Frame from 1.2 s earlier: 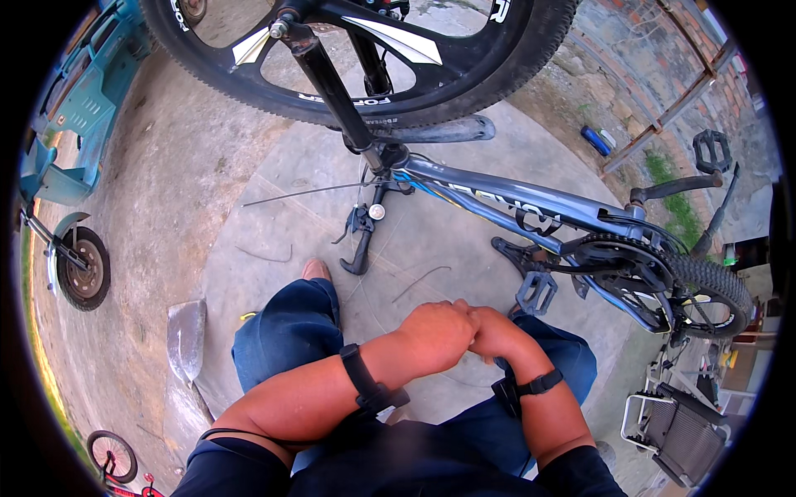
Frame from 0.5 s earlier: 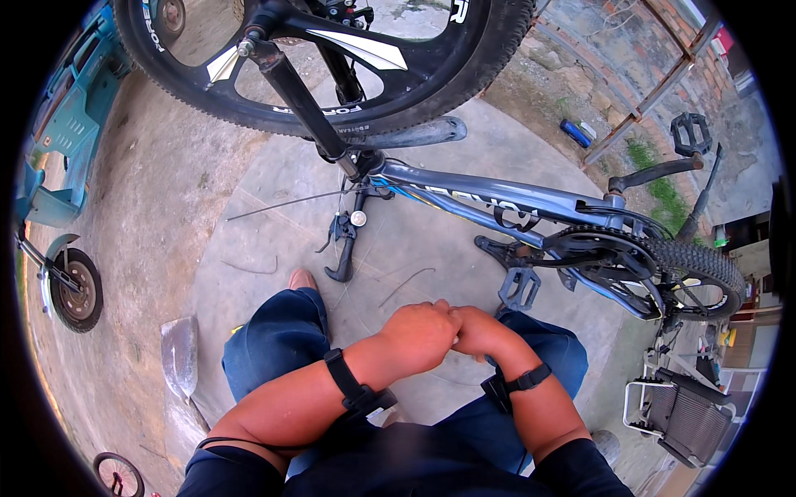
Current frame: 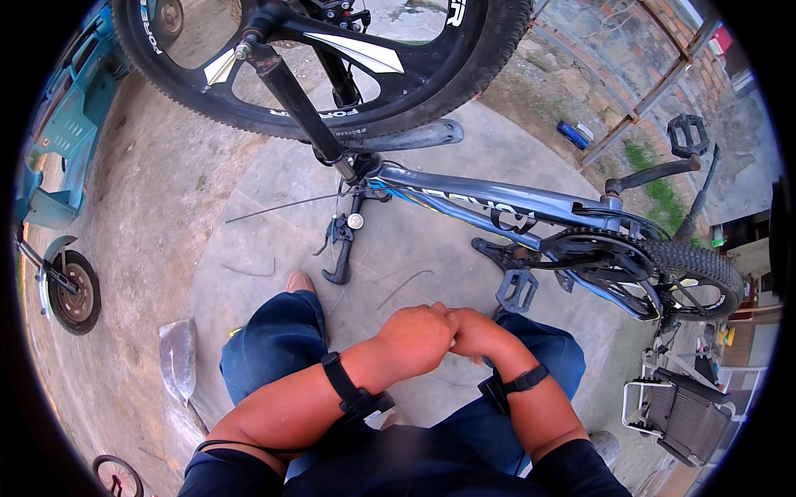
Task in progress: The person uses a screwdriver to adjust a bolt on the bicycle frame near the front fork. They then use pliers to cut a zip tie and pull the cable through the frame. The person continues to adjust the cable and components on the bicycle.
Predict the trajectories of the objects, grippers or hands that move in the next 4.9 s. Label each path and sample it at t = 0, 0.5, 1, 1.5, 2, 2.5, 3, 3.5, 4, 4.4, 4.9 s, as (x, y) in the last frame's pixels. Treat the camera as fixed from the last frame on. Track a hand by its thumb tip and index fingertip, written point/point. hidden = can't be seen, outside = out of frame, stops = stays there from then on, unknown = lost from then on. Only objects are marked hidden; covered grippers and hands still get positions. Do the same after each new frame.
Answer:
left hand: (447, 342)/(445, 330) (447, 343)/(447, 328) (446, 341)/(445, 330) (443, 340)/(442, 329) (439, 340)/(442, 327) (436, 335)/(440, 322) (433, 331)/(437, 315) (434, 333)/(435, 317) (435, 332)/(437, 315) (434, 331)/(436, 315) (436, 285)/(434, 278)
right hand: (436, 345)/(437, 337) (438, 344)/(435, 337) (433, 343)/(434, 336) (431, 340)/(434, 333) (429, 341)/(432, 333) (424, 335)/(416, 321) stops

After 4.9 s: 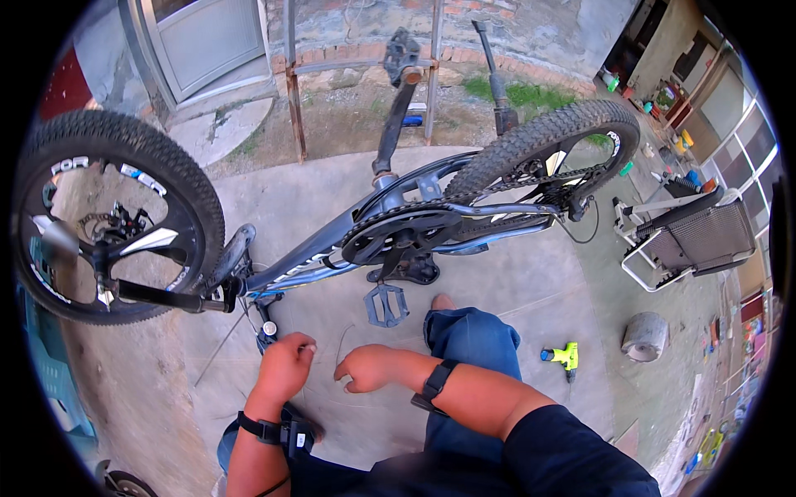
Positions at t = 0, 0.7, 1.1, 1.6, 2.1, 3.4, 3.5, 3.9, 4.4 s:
left hand: (311, 348)/(310, 342) (406, 168)/(406, 168) (409, 179)/(405, 180) (407, 178)/(402, 177) (408, 180)/(403, 181) (268, 444)/(263, 435) (275, 459)/(270, 452) (295, 461)/(290, 452) (288, 452)/(286, 439)
right hand: (350, 389)/(338, 378) (367, 394)/(352, 380) (365, 389)/(350, 376) (368, 386)/(353, 373) (368, 381)/(351, 368) (372, 382)/(360, 369) (373, 378)/(360, 364) (380, 374)/(366, 361) (379, 392)/(374, 384)

